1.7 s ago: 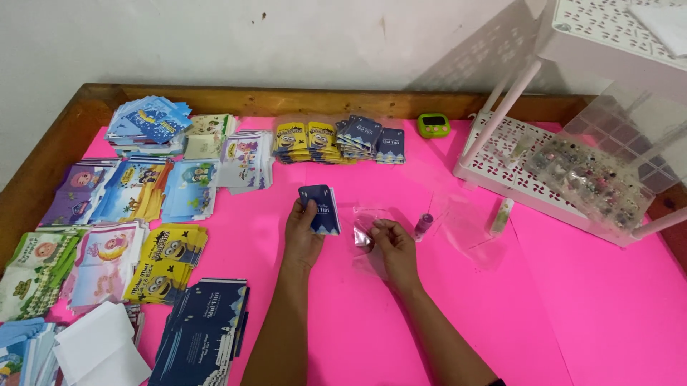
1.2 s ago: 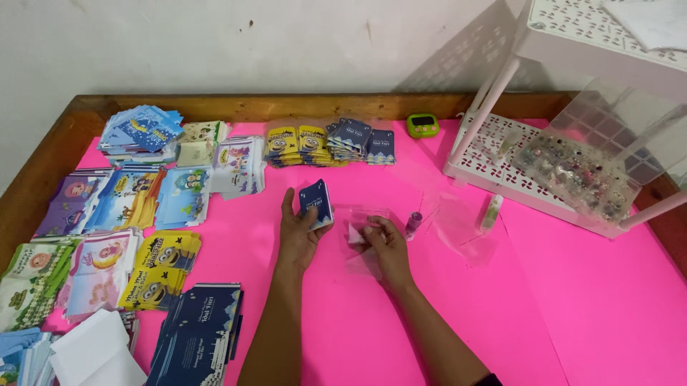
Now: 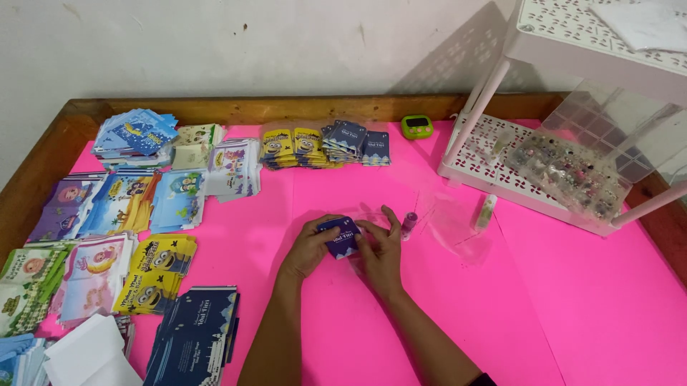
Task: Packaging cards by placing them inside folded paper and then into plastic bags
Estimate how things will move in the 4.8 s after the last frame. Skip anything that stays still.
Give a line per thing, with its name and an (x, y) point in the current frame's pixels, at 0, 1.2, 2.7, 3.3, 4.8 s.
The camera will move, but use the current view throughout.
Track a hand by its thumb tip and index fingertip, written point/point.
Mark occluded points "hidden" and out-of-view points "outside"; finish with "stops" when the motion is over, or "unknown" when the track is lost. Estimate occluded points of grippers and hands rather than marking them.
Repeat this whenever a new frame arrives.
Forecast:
small stack of navy cards: (340, 237) (353, 246) (343, 227) (338, 225) (328, 214)
clear plastic bag: (363, 241) (365, 245) (362, 249) (360, 251) (350, 260)
left hand: (341, 230)/(346, 218) (353, 240)/(357, 226) (348, 233)/(347, 218) (348, 230)/(340, 212) (324, 211)/(303, 203)
right hand: (359, 237)/(358, 222) (358, 236)/(365, 222) (353, 239)/(360, 229) (347, 248)/(359, 221) (344, 249)/(351, 226)

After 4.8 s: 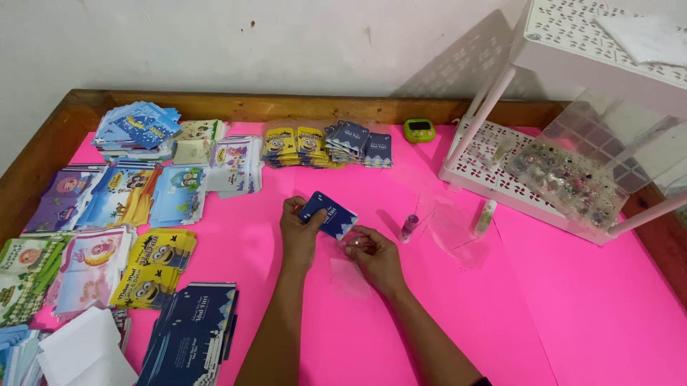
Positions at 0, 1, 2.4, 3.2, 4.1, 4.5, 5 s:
small stack of navy cards: (328, 216) (333, 224) (355, 261) (352, 239) stops
clear plastic bag: (350, 263) (351, 264) (355, 258) (351, 234) stops
left hand: (324, 213)/(304, 204) (327, 220)/(321, 197) (352, 233)/(348, 232) (346, 230)/(344, 218) stops
right hand: (343, 251)/(351, 228) (346, 246)/(352, 227) (359, 240)/(364, 217) (354, 246)/(353, 225) (355, 244)/(351, 230) stops

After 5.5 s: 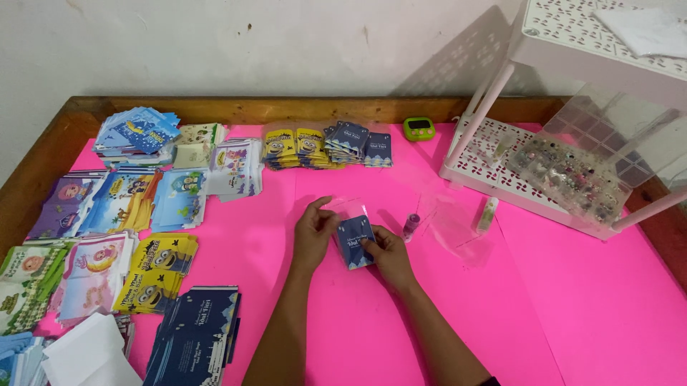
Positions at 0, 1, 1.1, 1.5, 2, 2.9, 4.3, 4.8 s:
small stack of navy cards: (356, 241) (347, 226) (346, 226) (342, 223) (298, 232) (371, 202) (378, 148) (375, 148)
clear plastic bag: (353, 234) (346, 218) (345, 218) (342, 216) (298, 223) (368, 200) (378, 146) (376, 146)
left hand: (337, 217)/(330, 198) (331, 214)/(333, 214) (329, 213)/(331, 214) (323, 210)/(326, 213) (298, 210)/(310, 214) (309, 204)/(318, 202) stops
right hand: (358, 245)/(355, 230) (364, 235)/(362, 233) (360, 235)/(360, 234) (361, 235)/(362, 224) (361, 235)/(355, 230) (395, 218)/(392, 221) (392, 157)/(391, 150) (392, 156)/(394, 149)

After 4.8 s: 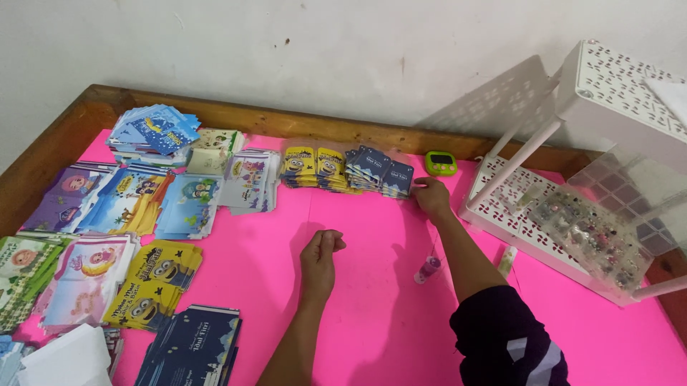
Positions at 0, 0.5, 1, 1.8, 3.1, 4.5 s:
navy envelope sheet with white inside: (204, 335) (204, 335) (204, 335) (230, 301) (361, 258) (367, 263)
purple glue stick: (427, 269) (427, 269) (427, 269) (427, 269) (427, 269) (411, 271)
left hand: (328, 234)/(341, 236) (331, 235)/(341, 236) (338, 240)/(346, 241) (342, 240)/(345, 238) (342, 248)/(329, 222) (346, 254)/(349, 237)
right hand: (412, 189)/(415, 181) (422, 182)/(427, 174) (209, 337)/(237, 282) (257, 297)/(257, 284) (372, 301)/(365, 283) (408, 280)/(426, 263)

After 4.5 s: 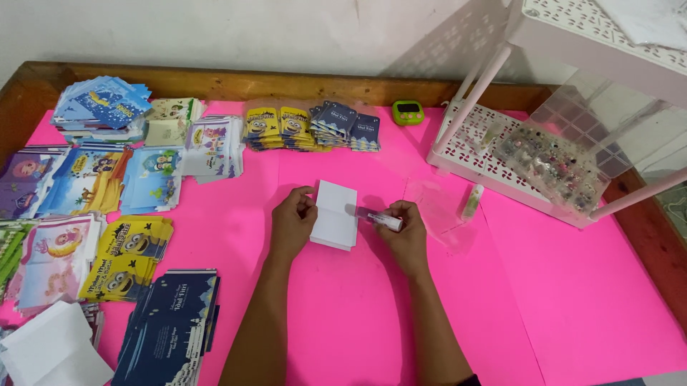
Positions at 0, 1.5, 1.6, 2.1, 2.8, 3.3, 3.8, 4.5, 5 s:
purple glue stick: (380, 219) (361, 229) (362, 230) (345, 229) (335, 233) (351, 236) (372, 246) (396, 212) (396, 212)
right hand: (376, 227)/(393, 209) (357, 243)/(363, 217) (357, 245)/(361, 220) (344, 239)/(355, 217) (333, 241)/(333, 218) (353, 250)/(350, 223) (375, 259)/(369, 233) (389, 219)/(402, 207) (391, 222)/(395, 220)

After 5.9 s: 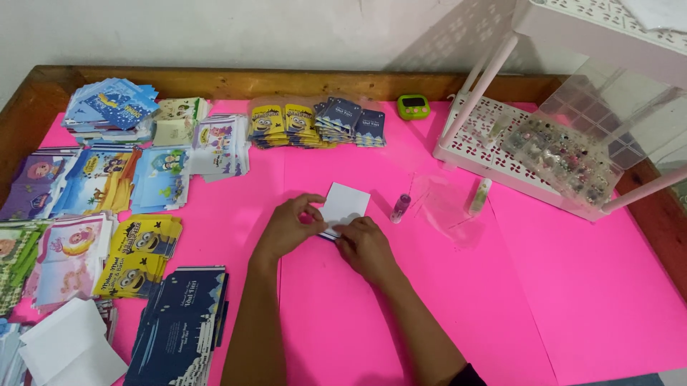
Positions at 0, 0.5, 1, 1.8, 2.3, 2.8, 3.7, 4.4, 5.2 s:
navy envelope sheet with white inside: (343, 211) (344, 210) (337, 211) (338, 210) (338, 209) (338, 208) (337, 208) (331, 215) (327, 232)
left hand: (326, 229)/(326, 202) (323, 237)/(328, 211) (321, 234)/(319, 204) (321, 234)/(341, 239) (317, 237)/(343, 236) (317, 236)/(343, 234) (318, 239)/(339, 234) (319, 198)/(312, 178) (309, 223)/(323, 225)
right hand: (339, 241)/(334, 233) (340, 241)/(335, 241) (344, 241)/(360, 216) (365, 236)/(361, 219) (358, 239)/(356, 218) (352, 236)/(349, 231) (353, 232)/(351, 218) (348, 241)/(347, 220) (350, 245)/(346, 240)

